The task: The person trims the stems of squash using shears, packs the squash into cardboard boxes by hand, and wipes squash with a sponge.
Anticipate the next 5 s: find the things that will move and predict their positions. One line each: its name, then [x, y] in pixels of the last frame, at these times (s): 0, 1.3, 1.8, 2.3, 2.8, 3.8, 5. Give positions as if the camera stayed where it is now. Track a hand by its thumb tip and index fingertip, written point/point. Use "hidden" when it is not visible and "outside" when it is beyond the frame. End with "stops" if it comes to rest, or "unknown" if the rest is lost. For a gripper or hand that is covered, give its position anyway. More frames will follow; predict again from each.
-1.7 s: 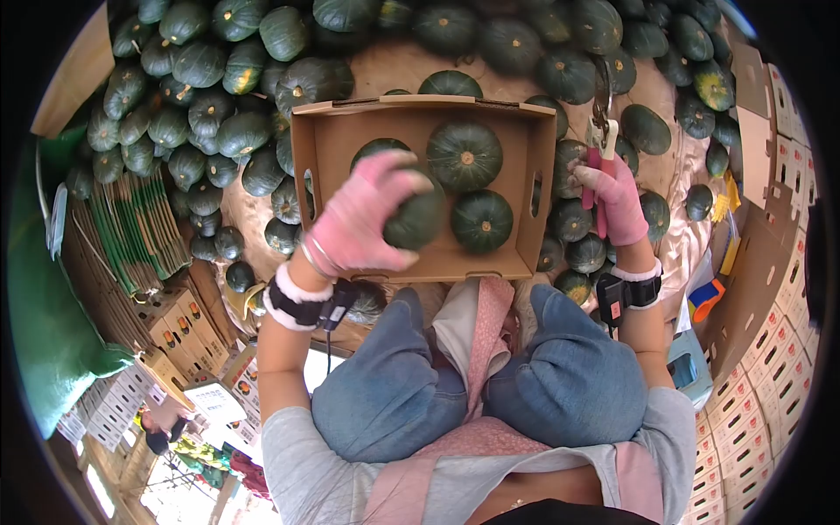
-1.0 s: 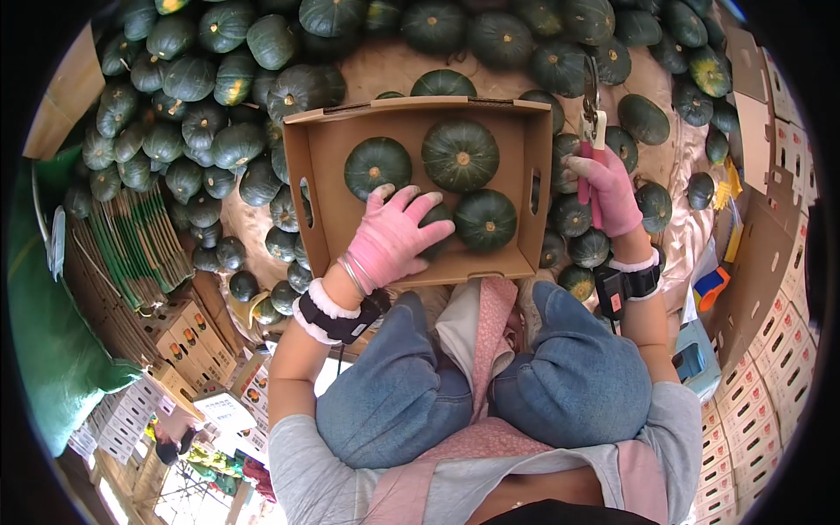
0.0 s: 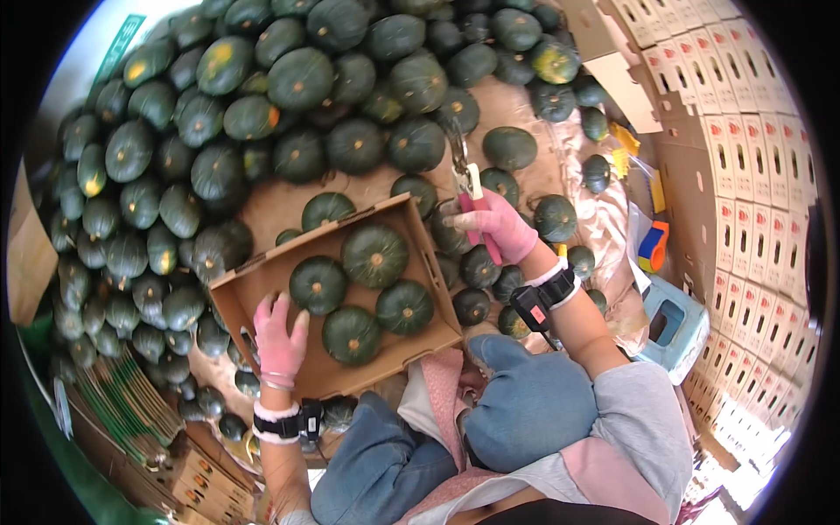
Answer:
pink-handled shears: [466, 177] outside outside [206, 100] [216, 131] [444, 95] [438, 113]
green squash with orange spot: [251, 117] [251, 117] [251, 117] [242, 122] [248, 178] [274, 296] [272, 299]
left hand: [302, 319]/[282, 288] [314, 323]/[297, 285] [308, 314]/[296, 284] [301, 309]/[297, 283] [301, 312]/[292, 287] [259, 300]/[243, 283] [245, 169]/[224, 131]
right hand: [461, 216]/[463, 211] [331, 12]/outside [332, 38]/[354, 3] [237, 119]/[238, 81] [244, 142]/[243, 104] [425, 129]/[451, 110] [421, 137]/[456, 118]

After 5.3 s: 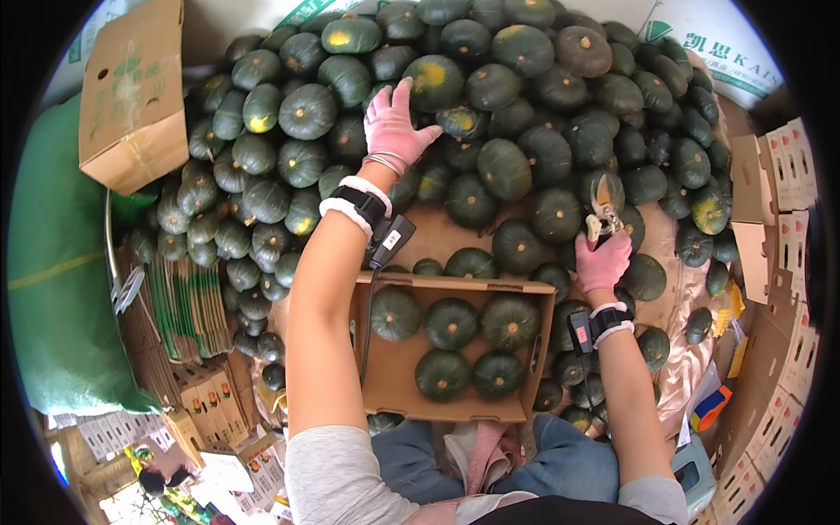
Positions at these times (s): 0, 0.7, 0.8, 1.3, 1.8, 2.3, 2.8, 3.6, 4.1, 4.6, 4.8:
pink-handled shears: [604, 220] [600, 220] [599, 214] [607, 212] [524, 433] [562, 446] [612, 441] [596, 399] [628, 488] outside hidden
open cardboard box: [453, 345] [453, 345] [453, 345] [453, 345] [453, 345] [453, 345] [453, 345] [453, 345] [431, 352] [319, 479] [313, 484]
dark green squash: [442, 374] [442, 374] [442, 374] [442, 374] [442, 374] [442, 374] [442, 374] [442, 374] [442, 379] [334, 489] [326, 489]
dark green squash: [450, 323] [450, 323] [450, 323] [450, 323] [450, 323] [450, 323] [450, 323] [450, 323] [443, 332] [303, 464] [301, 473]
green squash with orange spot: [394, 314] [394, 314] [394, 314] [394, 314] [394, 314] [394, 314] [394, 314] [394, 314] [386, 325] [278, 468] [289, 483]
green squash with yellow patch: [432, 83] [435, 101] [407, 128] [374, 340] [440, 427] [496, 460] [524, 459] [386, 362] [384, 362] [303, 489] [310, 497]
left hand: [434, 126]/[403, 78] [438, 92]/[444, 71] [374, 107]/[431, 97] [316, 331]/[385, 294] [360, 423]/[448, 397] [473, 445]/[521, 441] [522, 462]/[536, 431] [407, 406]/[425, 395] [407, 400]/[420, 385] [329, 507]/[334, 495] [327, 509]/[330, 496]
right hand: [581, 235]/[615, 231] [583, 234]/[616, 229] [583, 233]/[615, 229] [580, 232]/[615, 228] [528, 444]/[547, 423] [562, 457]/[577, 440] [595, 445]/[608, 438] [574, 402]/[582, 396] [596, 442]/[619, 423] outside outside

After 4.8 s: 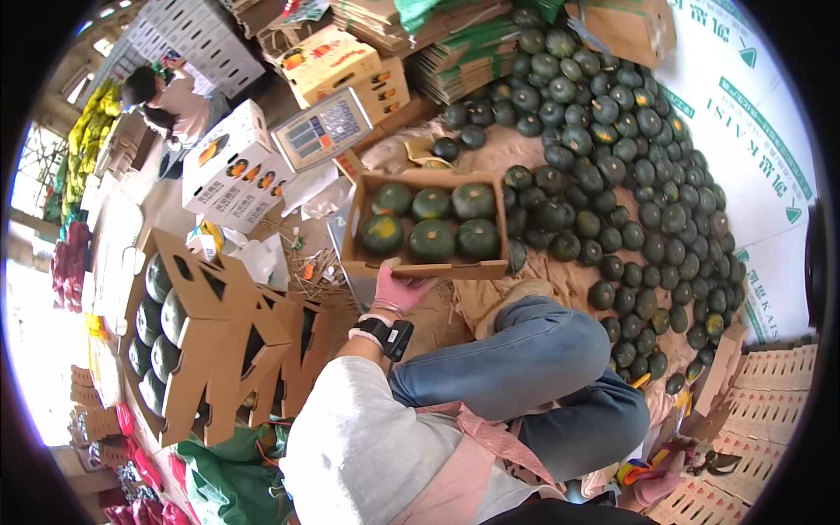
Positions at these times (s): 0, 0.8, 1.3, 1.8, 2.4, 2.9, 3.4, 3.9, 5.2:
pink-handled shears: [702, 459] [658, 451] [665, 422] [668, 431] [670, 441] [675, 432] [674, 444] [667, 455] [665, 452]
open cardboard box: [428, 224] [389, 238] stops
dark green squash: [430, 241] [387, 256] [387, 256] [387, 256] [387, 256] [387, 256] [389, 252] [387, 255] [445, 223]
dark green squash: [432, 205] [379, 220] stops
green squash with orange spot: [391, 201] [347, 230] stops
green squash with yellow patch: [382, 235] [348, 264] stops
left hand: [394, 261]/[411, 254] [494, 309]/[496, 302] [487, 300]/[488, 298] [495, 299]/[499, 299] [417, 323]/[417, 314] [392, 284]/[384, 281] [400, 272]/[402, 268] [399, 279]/[400, 271] [460, 246]/[458, 202]
right hand: [681, 457]/[682, 442] [653, 466]/[665, 422] [663, 440]/[665, 405] [619, 434]/[610, 427] [671, 447]/[670, 430] [677, 451]/[667, 410] [676, 457]/[669, 417] [663, 468]/[663, 422] [664, 473]/[670, 428]

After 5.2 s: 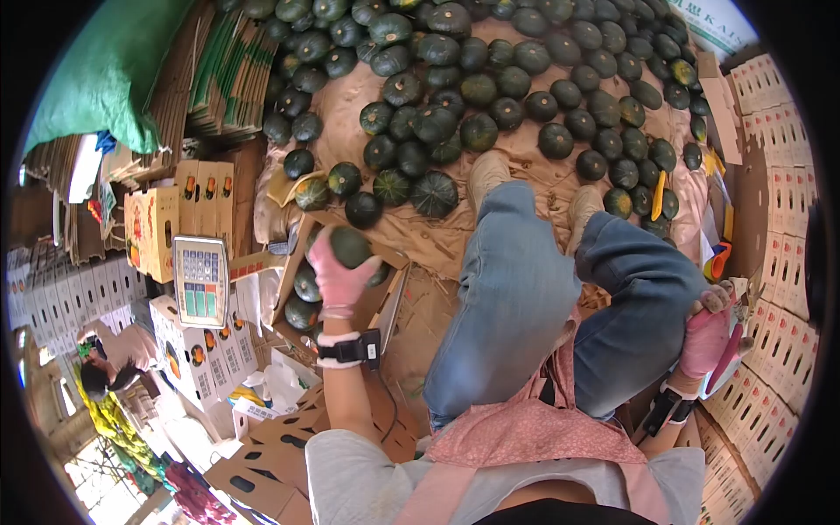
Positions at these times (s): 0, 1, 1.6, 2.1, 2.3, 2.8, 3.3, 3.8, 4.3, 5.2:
pink-handled shears: [738, 319] [739, 268] [733, 283] [722, 263] [726, 268] [727, 292] [729, 322] [731, 295] [735, 238] [720, 260]
dark green squash: [346, 249] [456, 170] stops
dark green squash: [433, 125] [421, 117] [334, 300] [347, 306] [347, 306] [349, 300] [333, 293] [445, 127] [455, 135] hidden
dark green squash: [437, 51] [437, 51] [437, 51] [437, 51] [437, 51] [437, 51] [437, 51] [437, 51] [436, 55] [321, 309]
left hand: [376, 259]/[334, 227] [399, 105]/[416, 96] [355, 300]/[321, 285] [360, 336]/[312, 325] [364, 345]/[315, 333] [365, 312]/[325, 297] [327, 287]/[316, 274] [461, 146]/[450, 106] [442, 41]/[412, 48] [305, 318]/[316, 285]
right hand: [746, 347]/[731, 284] [752, 298]/[733, 262] [743, 315]/[731, 266] [742, 319]/[721, 271] [732, 308]/[712, 263] [727, 320]/[708, 273] [739, 340]/[723, 285] [744, 305]/[726, 269] [758, 259]/[717, 239] [735, 298]/[711, 234]

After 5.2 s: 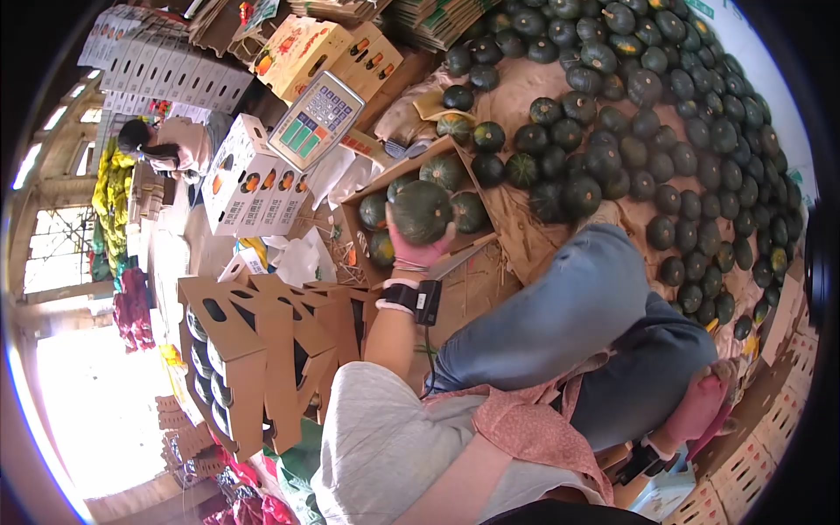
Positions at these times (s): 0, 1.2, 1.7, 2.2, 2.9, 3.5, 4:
pink-handled shears: [728, 394] [729, 398] [729, 385] [672, 309] [617, 255] stops
dark green squash: [421, 211] [429, 232] [427, 234] [427, 234] hidden hidden hidden
left hand: [405, 207]/[434, 189] [425, 229]/[415, 211] [449, 253]/[452, 244] [460, 248]/[451, 226] [436, 235]/[433, 209] [578, 196]/[562, 154] [536, 223]/[515, 175]
right hand: [726, 425]/[735, 366] [723, 433]/[731, 378] [728, 401]/[719, 352] [620, 270]/[602, 279] [655, 271]/[657, 284] [712, 311]/[718, 316] [693, 350]/[699, 341]

